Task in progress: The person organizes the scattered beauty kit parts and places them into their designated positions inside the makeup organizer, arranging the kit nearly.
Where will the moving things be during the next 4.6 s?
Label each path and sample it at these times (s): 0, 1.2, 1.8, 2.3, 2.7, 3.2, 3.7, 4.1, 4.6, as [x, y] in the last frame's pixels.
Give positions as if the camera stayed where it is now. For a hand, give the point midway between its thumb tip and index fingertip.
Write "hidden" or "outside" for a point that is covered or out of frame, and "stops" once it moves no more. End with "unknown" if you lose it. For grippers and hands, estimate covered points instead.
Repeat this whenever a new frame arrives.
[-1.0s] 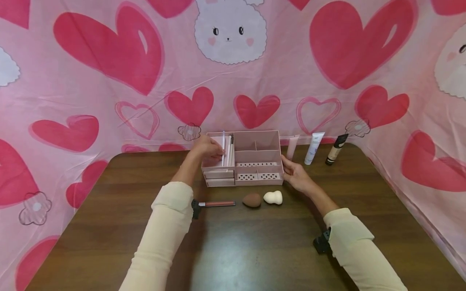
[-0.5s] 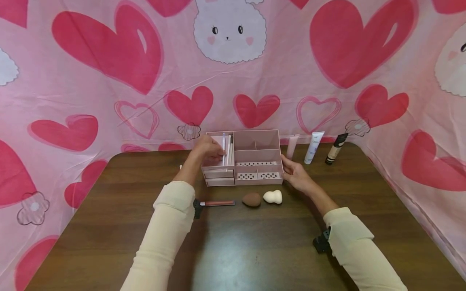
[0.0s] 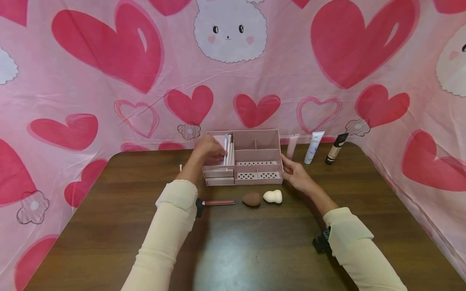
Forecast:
left hand: [224, 154] [222, 153] [207, 142] [190, 157] [181, 170] [178, 179] stops

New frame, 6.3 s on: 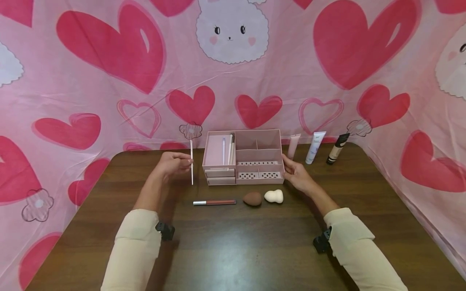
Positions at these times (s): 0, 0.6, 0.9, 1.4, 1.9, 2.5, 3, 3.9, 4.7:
thin pale pink makeup brush: [192, 162] [203, 146] [207, 144] [211, 143] [218, 145] [221, 148] stops
left hand: [191, 160] [202, 144] [206, 141] [210, 139] [217, 142] [220, 146] [221, 147] [222, 149] [207, 141]

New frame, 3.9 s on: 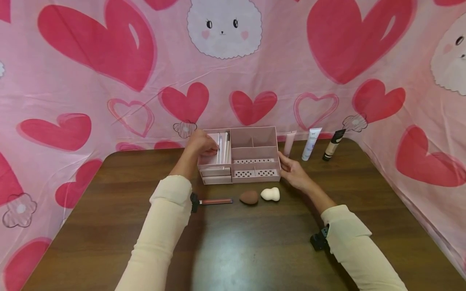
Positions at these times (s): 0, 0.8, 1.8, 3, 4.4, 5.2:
left hand: [217, 148] [202, 139] [200, 153] stops
right hand: [278, 162] [279, 162] [279, 162] [278, 162] [215, 197] [208, 204]

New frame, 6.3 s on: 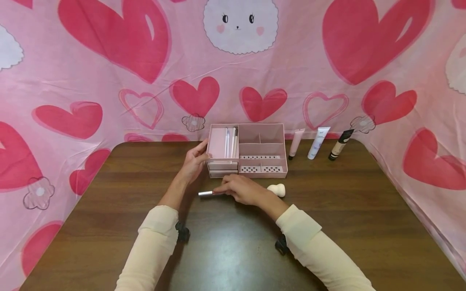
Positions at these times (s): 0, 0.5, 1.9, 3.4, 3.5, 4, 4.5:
red lip pencil with silver cap: [220, 191] [230, 179] [262, 151] [258, 157] [258, 157] [258, 159] hidden
right hand: [219, 193] [230, 181] [264, 152] [260, 155] stops

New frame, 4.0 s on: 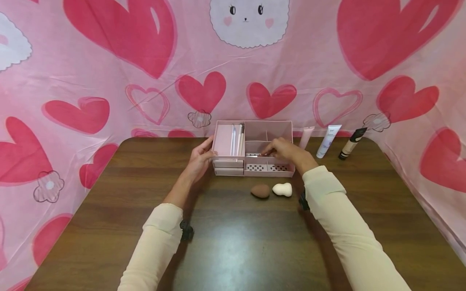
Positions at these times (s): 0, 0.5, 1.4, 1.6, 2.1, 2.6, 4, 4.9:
brown makeup sponge: [261, 191] [261, 191] [261, 191] [261, 191] [261, 191] [261, 191] [260, 189] [262, 165]
right hand: [268, 154] [268, 154] [272, 150] [271, 156] [261, 180] [260, 192] [260, 192] [264, 168]

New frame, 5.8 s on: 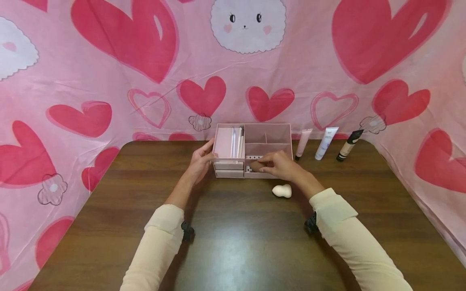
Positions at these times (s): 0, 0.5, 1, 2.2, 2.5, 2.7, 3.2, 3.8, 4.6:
right hand: [259, 167] [257, 168] [256, 168] [261, 168] [270, 166] [277, 168] [284, 184] [283, 193] [287, 193]

